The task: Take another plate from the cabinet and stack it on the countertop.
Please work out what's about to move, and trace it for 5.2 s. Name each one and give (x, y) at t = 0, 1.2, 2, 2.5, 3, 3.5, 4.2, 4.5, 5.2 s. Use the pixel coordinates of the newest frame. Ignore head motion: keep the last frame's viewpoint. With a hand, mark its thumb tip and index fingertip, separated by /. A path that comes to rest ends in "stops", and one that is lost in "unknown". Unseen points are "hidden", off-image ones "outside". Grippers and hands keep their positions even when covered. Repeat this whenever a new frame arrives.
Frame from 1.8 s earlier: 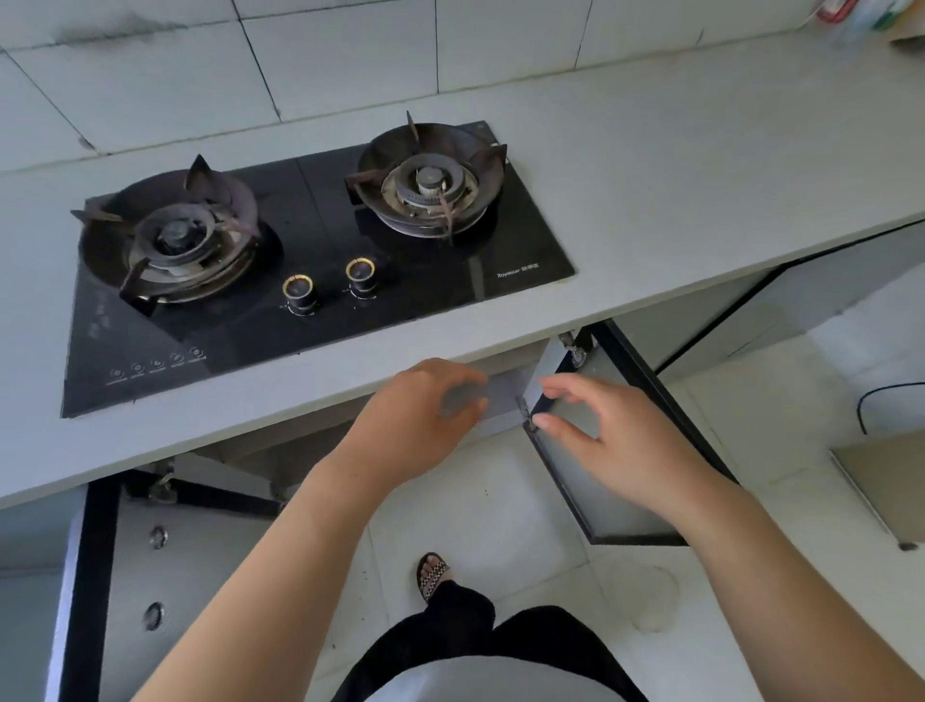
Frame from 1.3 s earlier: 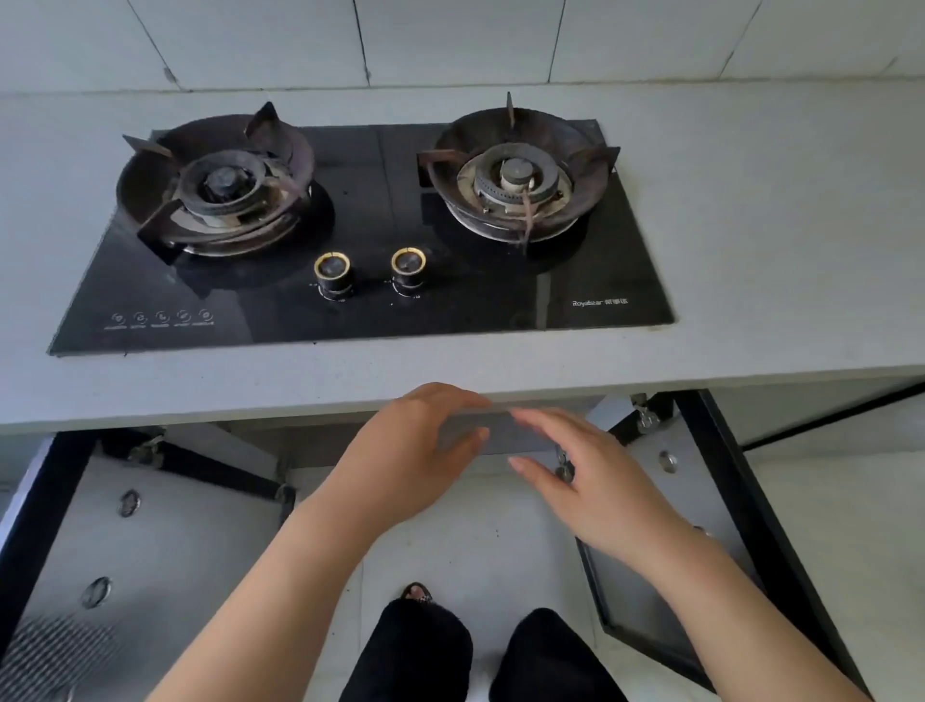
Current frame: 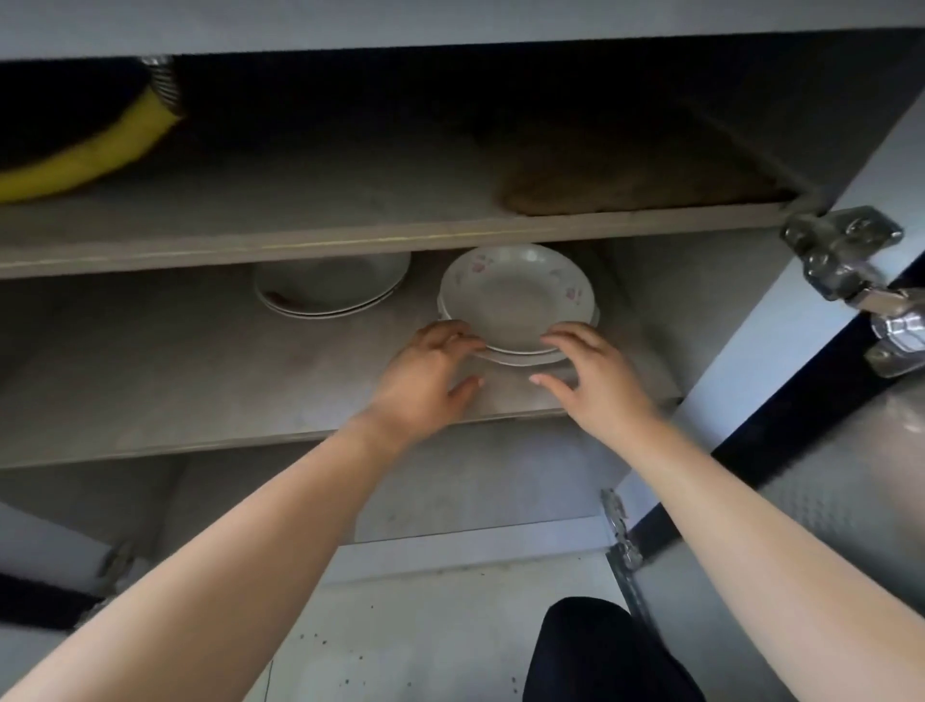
stack of white plates with pink flowers: (517, 301) (527, 345) (527, 350) (520, 369) (519, 387) (476, 417) (208, 554) outside hidden
left hand: (475, 386)/(476, 350) (505, 421)/(503, 398) (466, 373)/(450, 326) (459, 392)/(441, 338) (451, 406)/(449, 351) (402, 446)/(399, 381) (111, 633)/(70, 528) outside unknown
right hand: (536, 377)/(545, 342) (552, 423)/(554, 400) (580, 362)/(595, 331) (584, 378)/(604, 334) (593, 403)/(587, 360) (558, 433)/(548, 376) (343, 520)/(314, 456) (178, 598)/(124, 526) unknown

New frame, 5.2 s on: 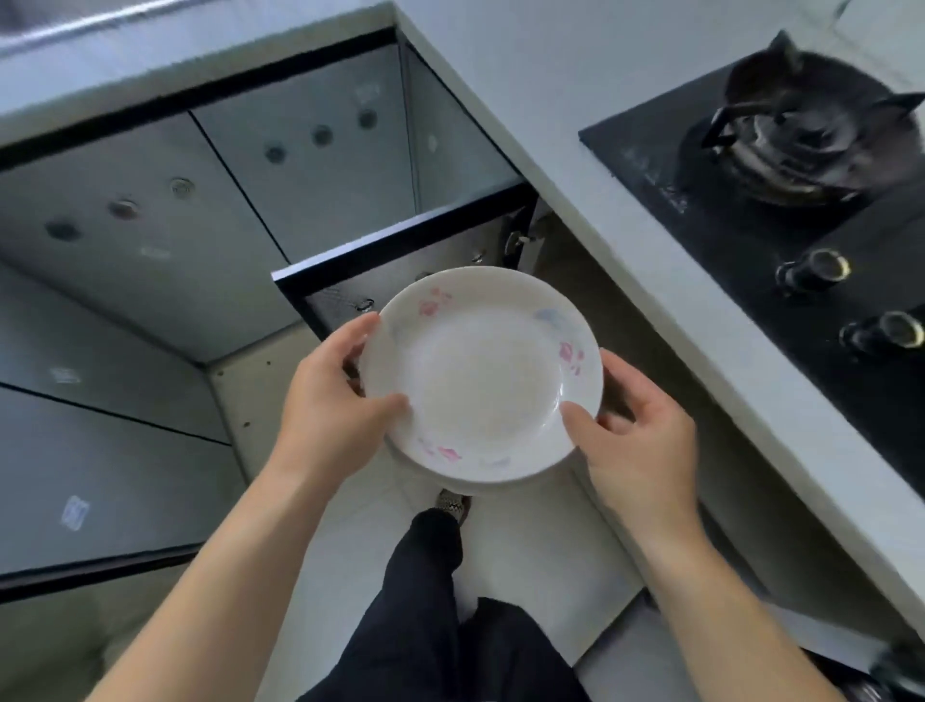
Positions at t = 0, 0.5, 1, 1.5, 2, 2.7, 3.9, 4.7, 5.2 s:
stack of white plates with pink flowers: (481, 375) (567, 427) (327, 409) outside outside outside outside outside outside
left hand: (401, 402)/(387, 309) (355, 563)/(267, 263) outside outside outside outside outside outside outside
right hand: (567, 413)/(587, 344) (844, 568)/outside (543, 510)/(581, 309) outside outside outside outside outside outside

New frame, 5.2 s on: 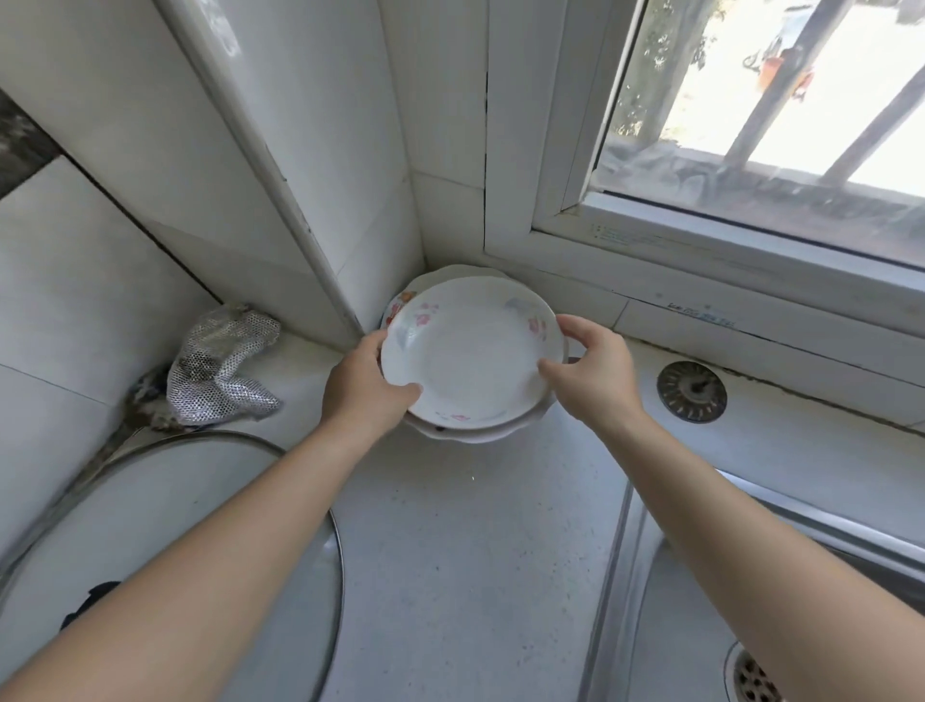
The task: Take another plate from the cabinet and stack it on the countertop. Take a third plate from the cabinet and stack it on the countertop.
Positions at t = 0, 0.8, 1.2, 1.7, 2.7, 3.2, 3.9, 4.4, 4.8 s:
stack of white plates with pink flowers: (474, 355) (471, 351) (469, 351) (461, 328) (465, 336) (460, 335) (460, 335) hidden hidden
left hand: (419, 385)/(394, 331) (421, 373)/(387, 327) (420, 383)/(393, 339) (449, 418)/(453, 384) (459, 417)/(463, 393) (377, 533)/(384, 480) unknown
right hand: (549, 364)/(538, 315) (543, 360)/(543, 319) (522, 368)/(533, 329) (498, 413)/(492, 379) (500, 407)/(498, 387) (447, 562)/(455, 480) unknown

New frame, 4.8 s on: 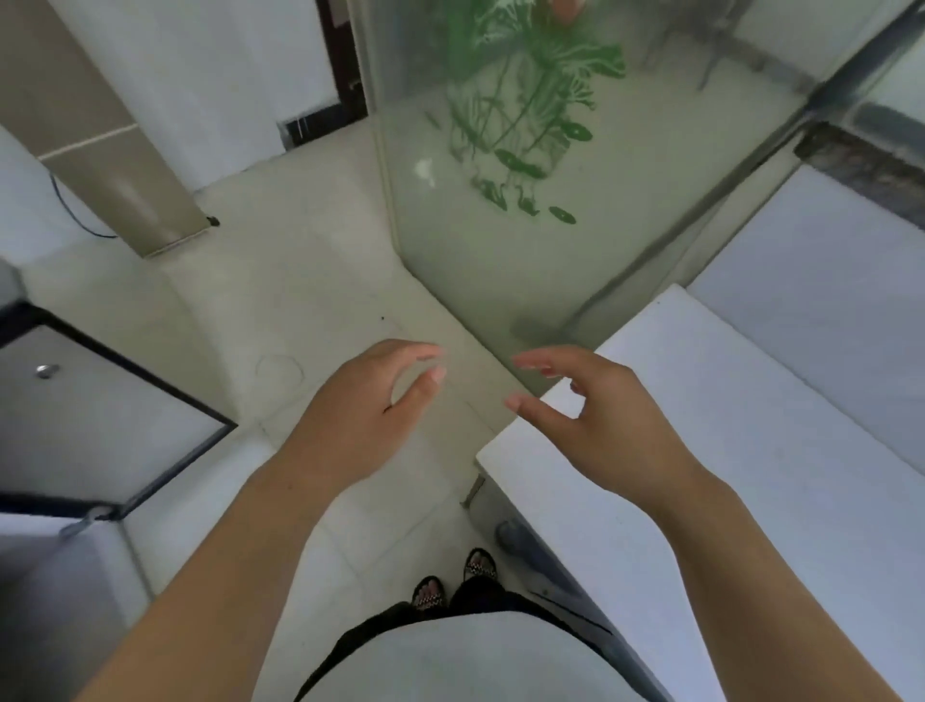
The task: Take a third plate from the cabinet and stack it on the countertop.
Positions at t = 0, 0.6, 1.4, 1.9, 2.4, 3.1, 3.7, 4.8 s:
left hand: (441, 365)/(453, 343) (206, 309)/(220, 293) outside outside outside outside outside outside
right hand: (505, 396)/(505, 358) (255, 306)/(253, 282) outside outside outside outside outside outside

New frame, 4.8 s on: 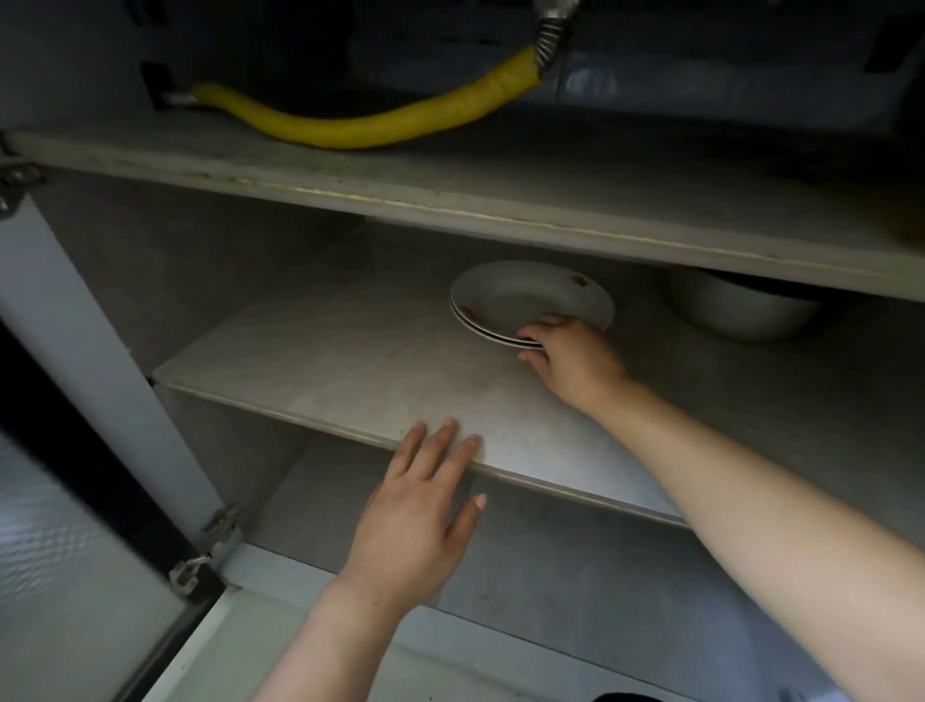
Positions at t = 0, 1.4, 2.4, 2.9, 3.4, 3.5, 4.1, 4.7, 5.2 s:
stack of white plates with orange fruit pattern: (532, 302) (578, 408) (574, 424) (573, 443) (475, 470) (442, 478) (163, 622) hidden hidden
left hand: (481, 496)/(477, 425) (500, 419)/(487, 373) (507, 446)/(465, 379) (502, 467)/(454, 390) (373, 517)/(378, 429) (329, 525)/(338, 441) outside unknown
right hand: (519, 349)/(517, 327) (641, 482)/(617, 465) (656, 414)/(667, 383) (653, 445)/(666, 398) (561, 460)/(570, 404) (533, 461)/(540, 403) (313, 551)/(317, 468) unknown

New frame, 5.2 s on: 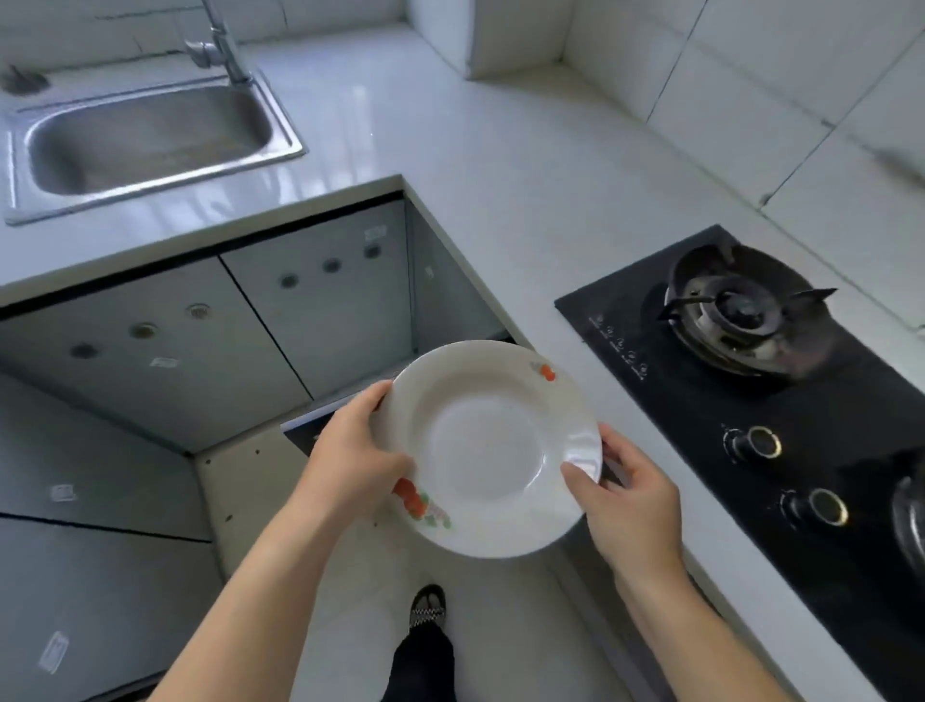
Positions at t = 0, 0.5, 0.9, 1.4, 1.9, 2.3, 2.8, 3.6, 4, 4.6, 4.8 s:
stack of white plates with orange fruit pattern: (491, 447) (660, 344) (583, 347) (212, 360) outside outside outside outside outside outside outside
left hand: (401, 470)/(424, 391) (565, 348)/(549, 260) (496, 384)/(490, 293) (95, 433)/(6, 330) outside outside outside outside outside outside outside
right hand: (568, 467)/(586, 420) (756, 368)/(809, 320) (667, 345)/(678, 287) (327, 328)/(330, 266) (79, 282)/(82, 225) outside outside outside outside outside outside

